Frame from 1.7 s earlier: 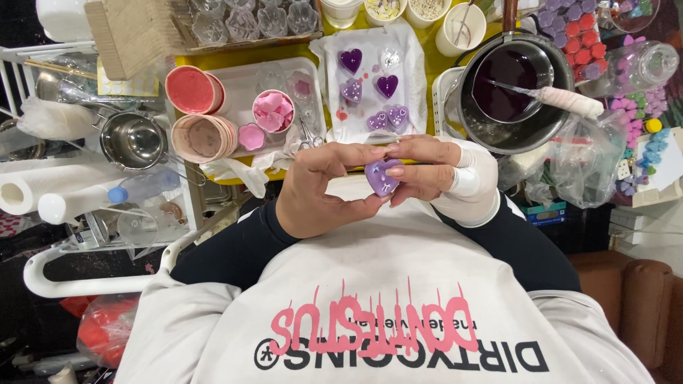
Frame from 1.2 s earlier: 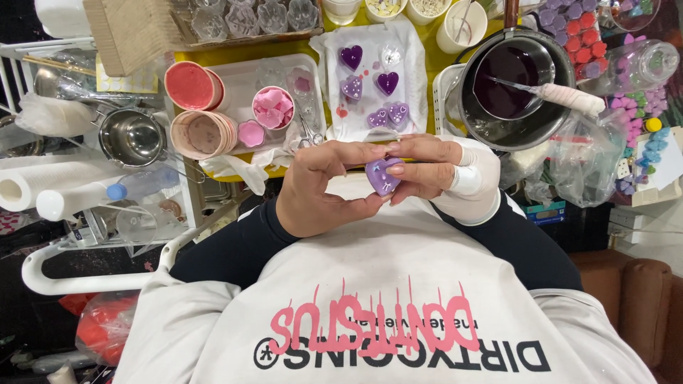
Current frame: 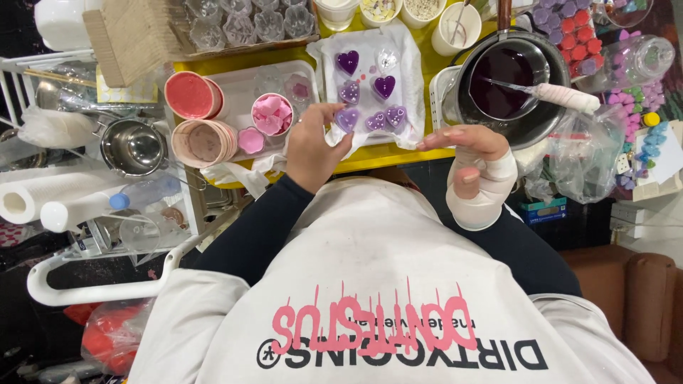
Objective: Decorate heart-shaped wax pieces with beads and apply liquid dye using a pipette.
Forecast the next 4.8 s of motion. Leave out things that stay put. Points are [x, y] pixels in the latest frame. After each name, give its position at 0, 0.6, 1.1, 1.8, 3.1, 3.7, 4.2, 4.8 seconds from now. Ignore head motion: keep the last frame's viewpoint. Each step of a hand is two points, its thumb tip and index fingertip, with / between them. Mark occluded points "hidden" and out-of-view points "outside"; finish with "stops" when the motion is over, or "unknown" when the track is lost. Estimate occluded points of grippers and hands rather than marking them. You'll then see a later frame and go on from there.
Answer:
light purple wax heart with white beads: [346, 118] [355, 116] hidden hidden hidden [371, 111] stops
left hand: [351, 135]/[334, 119] [364, 127]/[356, 109] [431, 41]/[439, 32] outside [452, 69]/[456, 74] [343, 91]/[349, 104] [317, 104]/[326, 112] [315, 102]/[323, 112]
right hand: [466, 176]/[456, 136] [505, 160]/[497, 140] [583, 141]/[576, 127] [620, 150]/[613, 136] [498, 105]/[517, 79] [400, 122]/[407, 106] [370, 125]/[382, 103] [365, 121]/[377, 101]

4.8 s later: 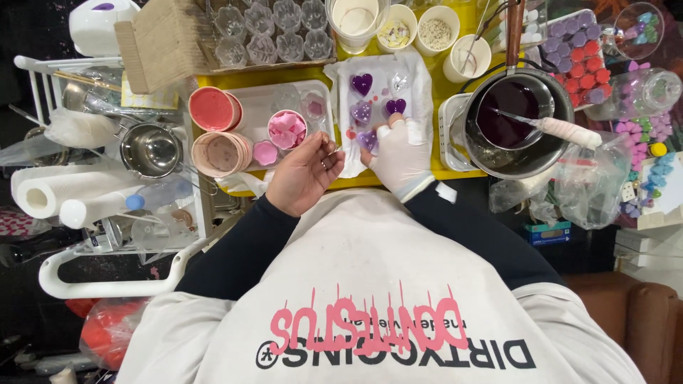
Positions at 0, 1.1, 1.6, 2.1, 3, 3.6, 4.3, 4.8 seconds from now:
light purple wax heart with white beads: [367, 140] [444, 172] [465, 175] [465, 176] [484, 209] stops
left hand: [316, 134]/[323, 145] [467, 134]/[471, 144] [492, 140]/[496, 148] [487, 135]/[499, 147] [522, 168]/[533, 183] [524, 171]/[534, 182] [527, 169]/[529, 187] [524, 167]/[528, 186]
right hand: [364, 152]/[377, 134] [491, 157]/[510, 145] [521, 162]/[527, 147] [535, 181]/[555, 170] [541, 215]/[553, 203] [539, 219]/[544, 206] [540, 229]/[553, 220] [536, 239]/[552, 226]

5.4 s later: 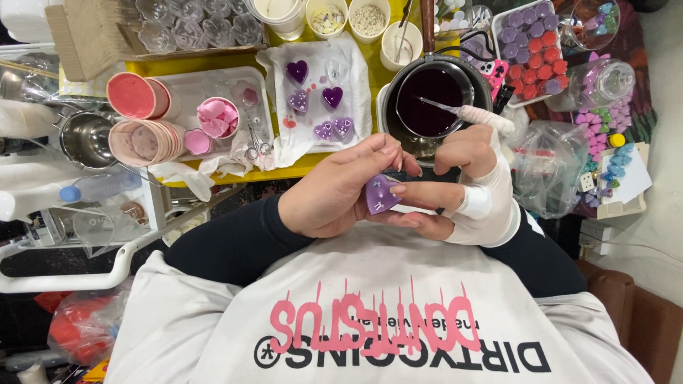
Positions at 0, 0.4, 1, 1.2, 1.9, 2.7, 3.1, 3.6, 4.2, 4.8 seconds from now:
left hand: [388, 144]/[404, 163] [388, 145]/[397, 164] [383, 144]/[399, 166] [386, 148]/[399, 165] [384, 149]/[398, 166] [377, 146]/[391, 158] [381, 145]/[391, 157] [384, 146]/[398, 154] [382, 152]/[396, 160] [362, 131]/[404, 121]
right hand: [397, 216]/[401, 193] [399, 215]/[402, 195] [394, 215]/[394, 197] [394, 218]/[393, 198] [431, 172]/[436, 159] [385, 187]/[415, 133] [415, 169]/[433, 130] [398, 163]/[403, 133] [403, 161]/[400, 148] [402, 185]/[402, 171]

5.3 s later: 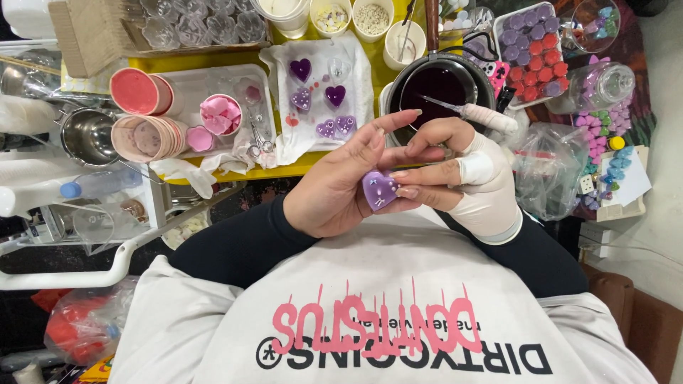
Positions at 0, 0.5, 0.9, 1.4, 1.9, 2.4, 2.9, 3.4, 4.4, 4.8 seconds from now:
light purple wax heart with white beads: [379, 190] [380, 190] [378, 189] [377, 190] [370, 181] [362, 175] [363, 180] [363, 185] stops
left hand: [371, 129]/[414, 115] [372, 133]/[410, 120] [371, 135]/[404, 123] [370, 135]/[404, 124] [355, 126]/[390, 112] [338, 122]/[375, 102] [343, 128]/[377, 107] [345, 131]/[380, 111] [340, 135]/[377, 114] [337, 131]/[375, 112]
right hand: [405, 195]/[406, 182] [414, 191]/[404, 174] [399, 188]/[392, 166] [397, 189]/[390, 167] [409, 173]/[401, 143] [368, 201]/[367, 167] [396, 202]/[389, 165] [422, 198]/[396, 168] [388, 205]/[376, 183] [412, 190]/[404, 167]

